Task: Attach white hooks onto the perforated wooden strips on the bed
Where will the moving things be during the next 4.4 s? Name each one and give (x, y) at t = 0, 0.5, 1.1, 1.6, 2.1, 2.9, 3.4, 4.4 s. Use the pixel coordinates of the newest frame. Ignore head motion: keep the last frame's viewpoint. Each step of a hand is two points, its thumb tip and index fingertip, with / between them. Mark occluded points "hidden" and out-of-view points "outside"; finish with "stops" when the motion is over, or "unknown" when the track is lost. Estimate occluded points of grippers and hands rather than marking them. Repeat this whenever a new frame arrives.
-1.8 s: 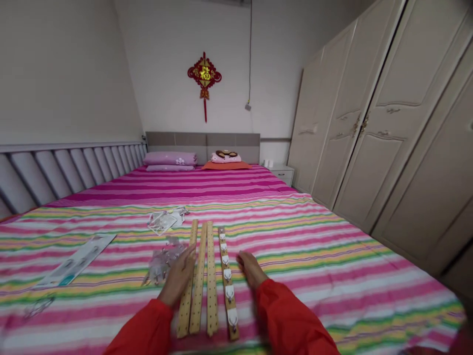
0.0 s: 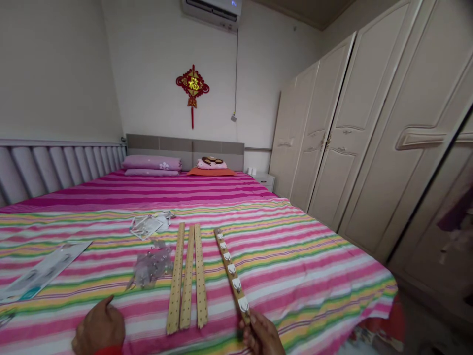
wooden strip with white hooks: (231, 270) (251, 265) stops
left hand: (110, 305)/(110, 297) (111, 305)/(113, 297) (110, 305)/(113, 296) (110, 307)/(114, 297) (109, 307)/(114, 298) (114, 305)/(116, 301) (144, 287)/(141, 290) (174, 311)/(169, 321)
right hand: (249, 314)/(242, 312) (266, 308)/(262, 307) (234, 336)/(229, 334) (203, 308)/(198, 325) (204, 318)/(198, 335) (220, 324)/(215, 344) (220, 323)/(214, 343) (215, 323)/(215, 320)

